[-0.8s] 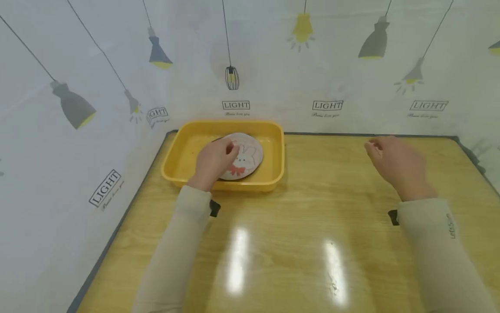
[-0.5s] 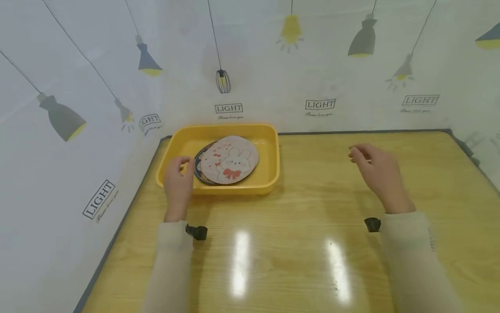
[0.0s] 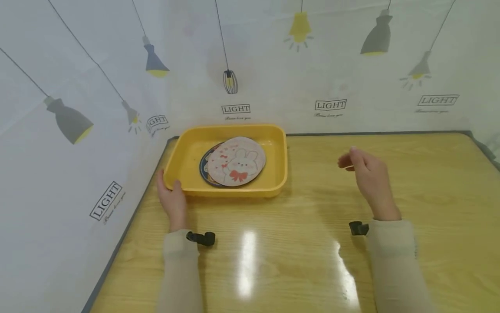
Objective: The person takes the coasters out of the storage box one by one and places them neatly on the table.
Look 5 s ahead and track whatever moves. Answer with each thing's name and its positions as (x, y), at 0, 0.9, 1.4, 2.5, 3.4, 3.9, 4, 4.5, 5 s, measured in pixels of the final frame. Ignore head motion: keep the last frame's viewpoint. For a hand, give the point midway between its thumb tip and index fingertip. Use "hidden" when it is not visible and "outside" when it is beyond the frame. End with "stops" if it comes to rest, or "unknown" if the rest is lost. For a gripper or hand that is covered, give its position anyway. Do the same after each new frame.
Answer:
right hand: (342, 156) (304, 151) (286, 160) (255, 160) (252, 172) (254, 181) (253, 180) (249, 173) (247, 169)

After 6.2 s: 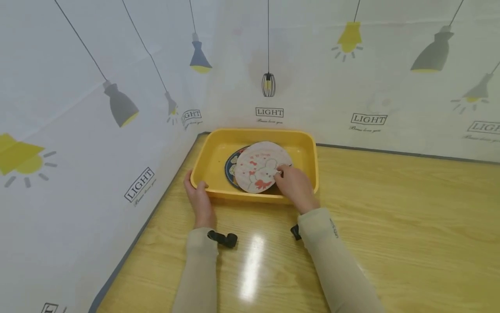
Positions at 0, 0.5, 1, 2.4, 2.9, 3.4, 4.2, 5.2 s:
pink bunny coaster with red bow: (263, 167) (264, 168) (262, 168) (262, 169) (260, 169) (262, 166) (270, 153) (325, 148)
right hand: (276, 171) (278, 174) (278, 168) (281, 163) (280, 166) (282, 161) (297, 154) (350, 158)

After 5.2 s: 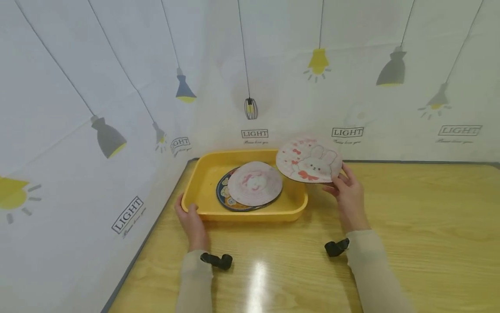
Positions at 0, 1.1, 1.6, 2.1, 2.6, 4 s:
pink bunny coaster with red bow: (309, 160) (367, 166) (381, 169) (387, 171) (418, 172) (429, 175)
right hand: (333, 168) (385, 178) (399, 182) (403, 182) (425, 184) (432, 187)

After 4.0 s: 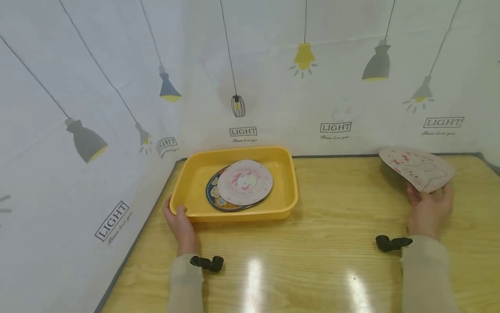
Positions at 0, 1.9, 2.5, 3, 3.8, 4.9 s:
pink bunny coaster with red bow: (416, 168) (451, 172) (448, 176) (443, 178) (438, 184) (438, 184)
right hand: (419, 179) (440, 184) (440, 183) (436, 190) (410, 177) (353, 166)

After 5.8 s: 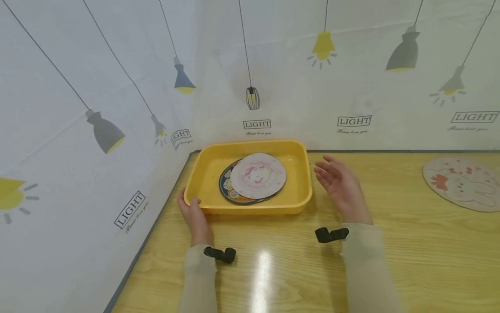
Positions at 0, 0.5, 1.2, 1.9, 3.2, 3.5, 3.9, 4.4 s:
right hand: (324, 158) (303, 159) (283, 165) (276, 174) (268, 181) (269, 180) (276, 175) (274, 177)

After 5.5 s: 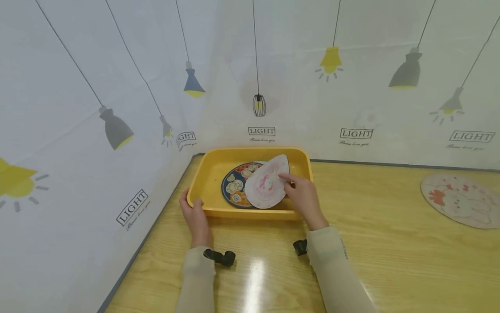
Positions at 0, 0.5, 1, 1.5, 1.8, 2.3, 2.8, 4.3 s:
pale coaster with pink swirl design: (267, 183) (269, 185) (269, 184) (272, 175) (277, 167) (293, 162) (310, 164) (377, 192)
right hand: (281, 179) (283, 178) (287, 176) (295, 171) (302, 167) (316, 166) (332, 169) (398, 194)

